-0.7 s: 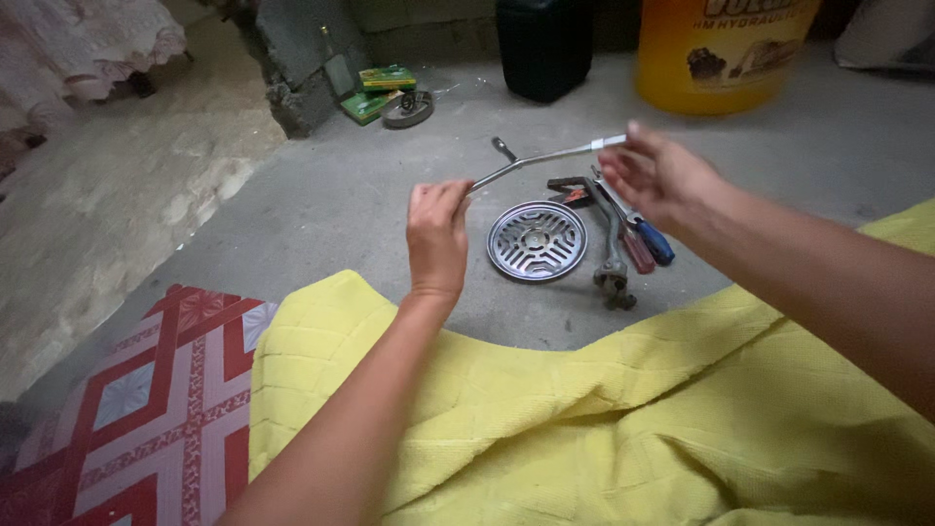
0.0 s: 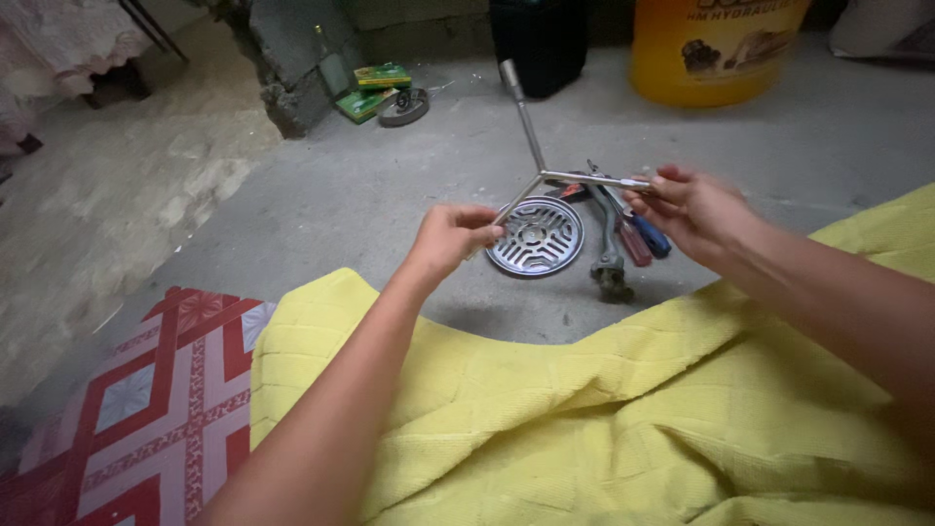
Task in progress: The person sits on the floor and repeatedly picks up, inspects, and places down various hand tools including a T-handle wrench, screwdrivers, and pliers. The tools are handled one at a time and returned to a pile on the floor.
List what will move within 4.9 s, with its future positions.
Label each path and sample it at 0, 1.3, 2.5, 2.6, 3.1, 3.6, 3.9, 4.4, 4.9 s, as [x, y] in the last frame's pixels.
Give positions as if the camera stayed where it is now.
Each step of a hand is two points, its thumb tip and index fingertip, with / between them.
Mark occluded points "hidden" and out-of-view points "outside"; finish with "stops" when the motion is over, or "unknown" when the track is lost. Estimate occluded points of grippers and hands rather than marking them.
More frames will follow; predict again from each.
chrome Y-shaped socket wrench: [542, 174] [525, 182] [498, 180] [508, 174] [563, 150] [558, 156] [543, 185] [521, 183] [529, 197]
left hand: [497, 234]/[501, 219] [481, 213]/[477, 199] [491, 174]/[490, 181] [508, 164]/[506, 162] [541, 142]/[532, 161] [521, 156]/[550, 183] [534, 187]/[541, 187] [520, 186]/[505, 194] [528, 203]/[520, 205]
right hand: [659, 183]/[655, 173] [622, 182]/[602, 203] [615, 193]/[601, 211] [605, 192]/[592, 204] [556, 184]/[541, 194] [571, 177]/[533, 185] [561, 220]/[544, 240] [557, 262]/[554, 258] [548, 272]/[558, 275]

